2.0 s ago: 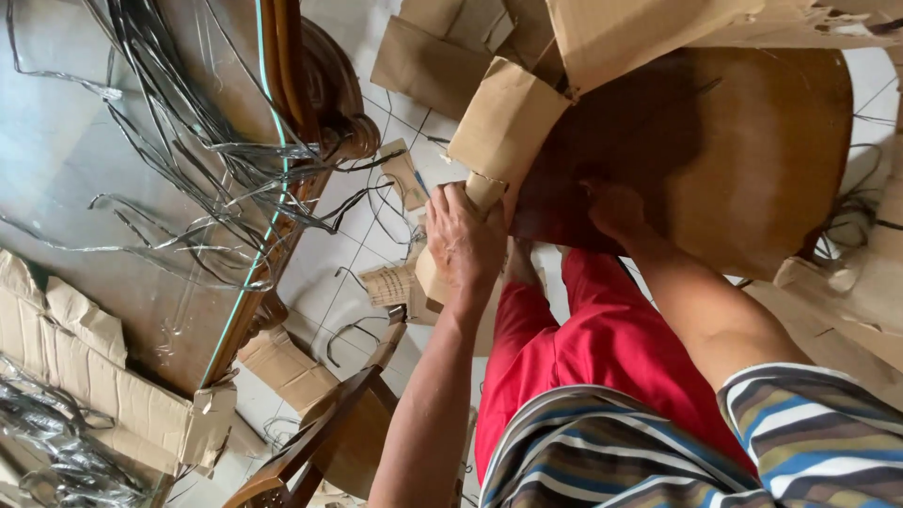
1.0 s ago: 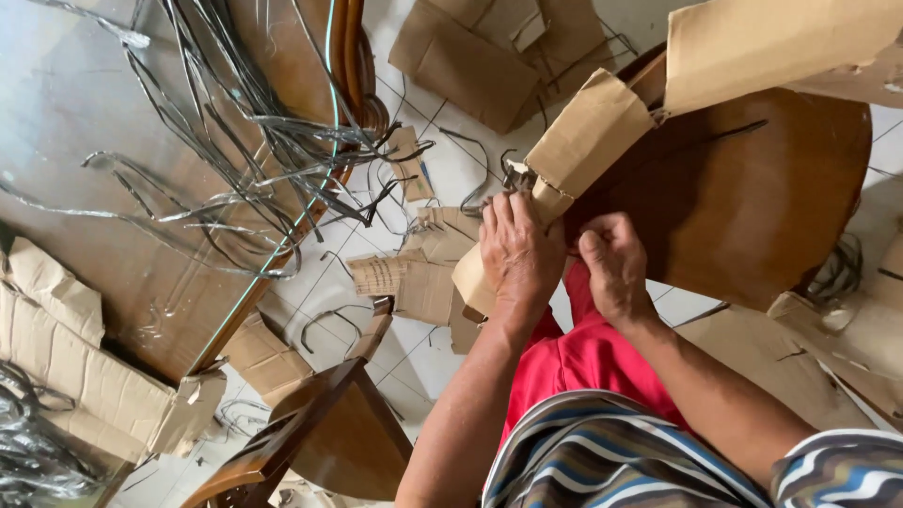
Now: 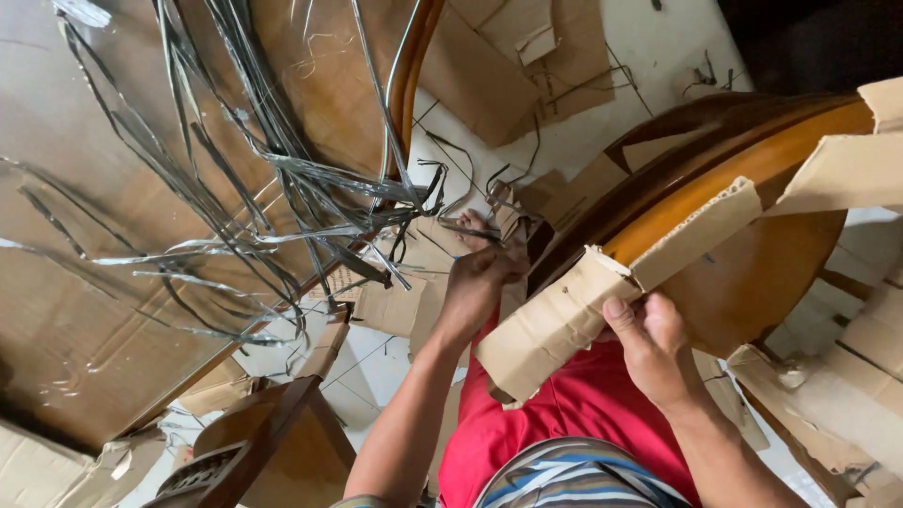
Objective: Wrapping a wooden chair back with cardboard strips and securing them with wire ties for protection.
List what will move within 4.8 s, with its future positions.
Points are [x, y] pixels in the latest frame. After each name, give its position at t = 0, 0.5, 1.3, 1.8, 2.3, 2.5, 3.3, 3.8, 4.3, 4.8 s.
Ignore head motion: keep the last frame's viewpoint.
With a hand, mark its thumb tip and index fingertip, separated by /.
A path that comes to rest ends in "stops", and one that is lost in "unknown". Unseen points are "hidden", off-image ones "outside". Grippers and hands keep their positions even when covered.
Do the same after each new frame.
long brown cardboard strip with flaps: [684, 240] [726, 257] [691, 253] [662, 238] [662, 238] [661, 238] [649, 233] [629, 227] stops
black plastic tie strip: [473, 230] [486, 227] [533, 154] [621, 174] hidden hidden hidden hidden hidden hidden
left hand: [516, 259]/[526, 261] [527, 237]/[523, 225] [549, 187]/[553, 187] [622, 220]/[617, 234] [618, 215]/[611, 223] [610, 210]/[601, 218] [625, 181]/[600, 203] [580, 266]/[580, 229] [591, 274]/[585, 228] [604, 281]/[602, 230]
right hand: [603, 294]/[619, 320] [622, 318]/[626, 350] [608, 313]/[609, 323] [611, 293]/[609, 282] [631, 294]/[626, 293] [626, 300]/[624, 301] [607, 295]/[611, 291] [611, 294]/[611, 290] [605, 303]/[598, 292] [612, 215]/[631, 206]

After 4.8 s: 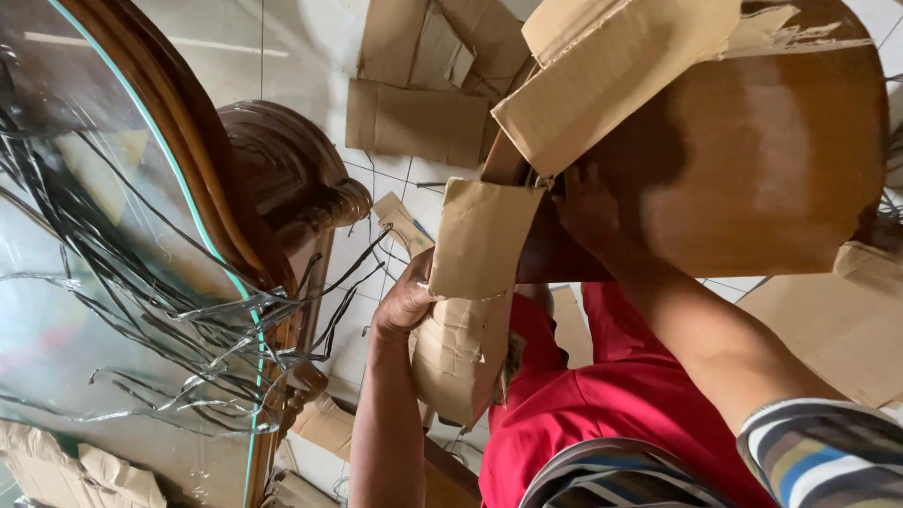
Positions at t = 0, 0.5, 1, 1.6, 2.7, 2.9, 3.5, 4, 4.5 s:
long brown cardboard strip with flaps: [483, 237] [483, 227] [489, 221] [484, 192] [481, 207] [487, 209] [476, 221] [484, 234] [480, 233]
black plastic tie strip: hidden hidden hidden [422, 248] [434, 230] [448, 224] [473, 235] [492, 248] [485, 255]
left hand: [459, 296]/[476, 241] [455, 283]/[471, 240] [456, 274]/[468, 231] [451, 241]/[457, 229] [459, 288]/[461, 282] [474, 286]/[467, 285] [487, 304]/[482, 297] [501, 325]/[491, 295] [499, 316]/[489, 315]
right hand: [553, 196]/[570, 178] [574, 269]/[574, 276] [524, 318]/[521, 327] [488, 307]/[482, 313] [498, 278]/[488, 259] [509, 275]/[504, 256] [508, 288]/[487, 274] [493, 288]/[503, 295] [480, 298]/[505, 304]

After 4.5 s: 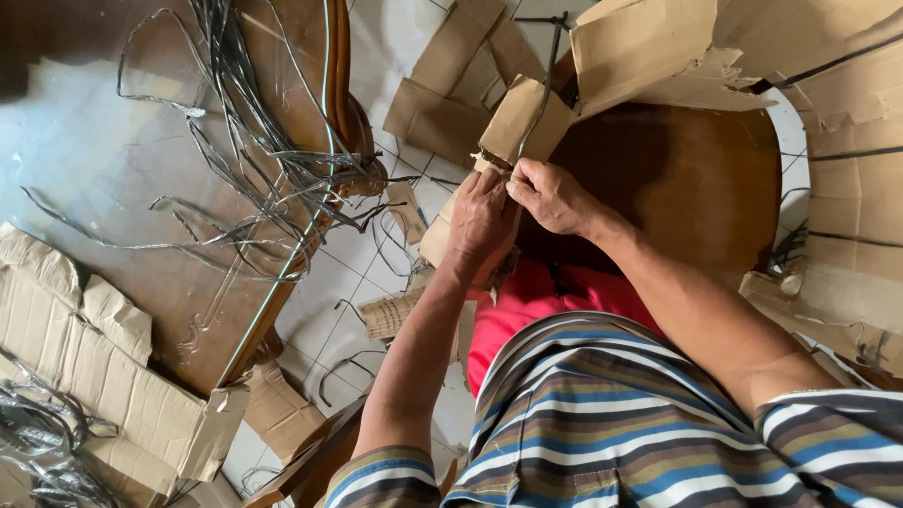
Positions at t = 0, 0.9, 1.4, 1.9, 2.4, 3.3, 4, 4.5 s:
black plastic tie strip: [522, 147] [502, 153] [491, 154] [499, 162] [496, 166] [519, 120] [491, 166] [498, 175]
left hand: [521, 188]/[513, 191] [503, 183]/[501, 186] [493, 191]/[491, 191] [494, 194]/[486, 187] [499, 202]/[490, 183] [493, 181]/[495, 185] [492, 162]/[489, 179] [477, 149]/[478, 144]
right hand: [508, 182]/[522, 195] [497, 218]/[502, 211] [495, 220]/[501, 209] [498, 216]/[504, 212] [508, 216]/[512, 206] [502, 180]/[504, 170] [501, 186]/[495, 182] [500, 217]/[506, 207]

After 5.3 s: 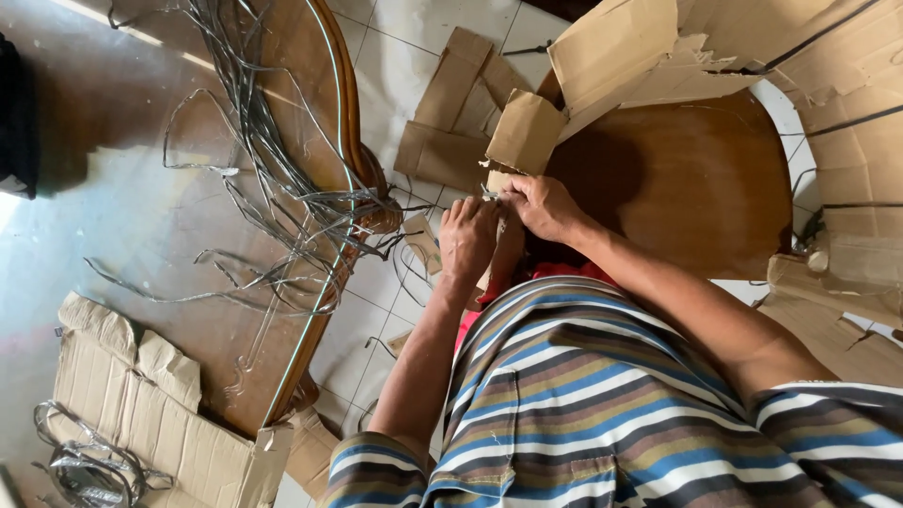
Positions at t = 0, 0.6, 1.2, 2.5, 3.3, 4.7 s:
black plastic tie strip: [494, 196] [498, 193] [523, 194] [509, 203] [505, 209] [510, 212]
left hand: [498, 210]/[494, 212] [463, 199]/[460, 207] [495, 178]/[493, 190] [496, 186]/[501, 182] [503, 197]/[499, 199] [495, 211]/[493, 211]
right hand: [501, 198]/[502, 203] [537, 202]/[538, 210] [579, 153]/[578, 171] [526, 206]/[518, 200] [507, 212]/[511, 210] [532, 233]/[520, 235]

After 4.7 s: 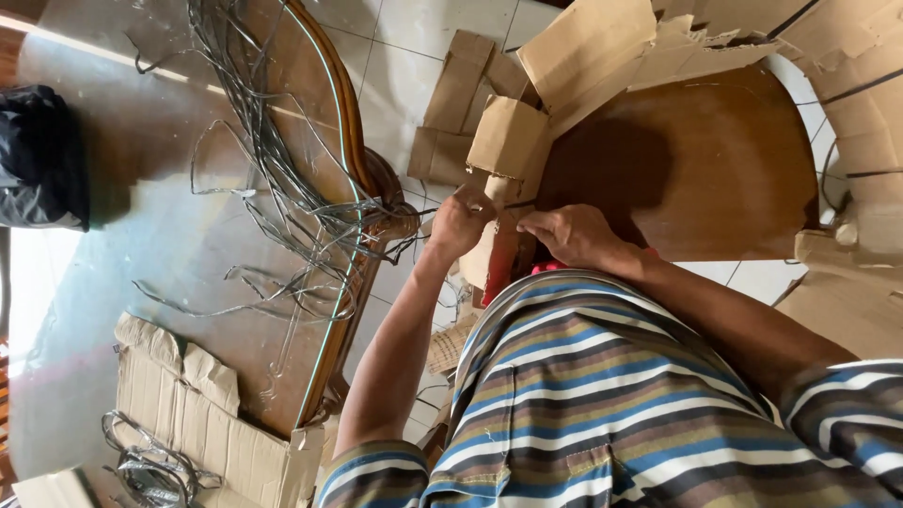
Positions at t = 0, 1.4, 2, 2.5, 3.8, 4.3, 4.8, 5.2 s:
black plastic tie strip: [511, 207] [508, 166] [485, 168] [479, 169] [490, 183] [504, 204] [503, 198] [500, 207]
left hand: [497, 207]/[496, 208] [513, 199]/[510, 201] [495, 193]/[483, 181] [505, 206]/[484, 180] [508, 210]/[500, 208] [489, 215]/[482, 214] [479, 191]/[488, 201] [516, 237]/[476, 210]
right hand: [533, 226]/[522, 229] [516, 205]/[498, 185] [501, 202]/[501, 183] [506, 196]/[510, 191] [499, 195]/[502, 202] [525, 189]/[543, 200] [527, 156]/[528, 178] [520, 200]/[528, 198]

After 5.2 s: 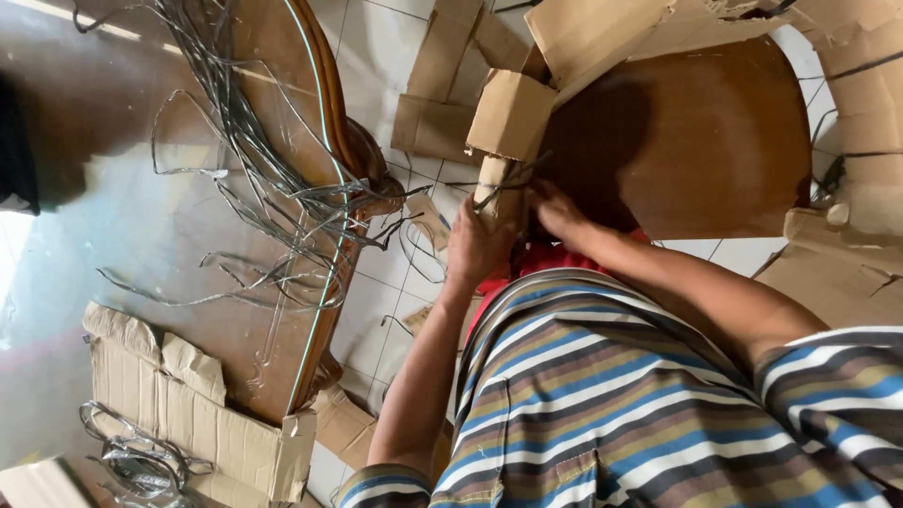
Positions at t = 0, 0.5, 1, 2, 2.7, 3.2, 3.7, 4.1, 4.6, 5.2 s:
long brown cardboard strip with flaps: [512, 117] [501, 124] [498, 126] [502, 126] [505, 132] [504, 137] [511, 130] [539, 109] [549, 82] [525, 100]
left hand: [512, 226]/[469, 196] [503, 224]/[467, 206] [500, 227]/[463, 219] [495, 246]/[466, 241] [493, 247]/[466, 245] [484, 251]/[467, 247] [516, 223]/[459, 186] [574, 88]/outside [559, 68]/[524, 16] [566, 63]/[527, 50]
right hand: [516, 185]/[523, 181] [498, 221]/[497, 238] [522, 232]/[504, 234] [488, 259]/[504, 235] [496, 268]/[497, 237] [488, 231]/[497, 218] [493, 238]/[495, 220] [502, 235]/[494, 240] [573, 97]/[567, 98] [536, 109]/[543, 107]

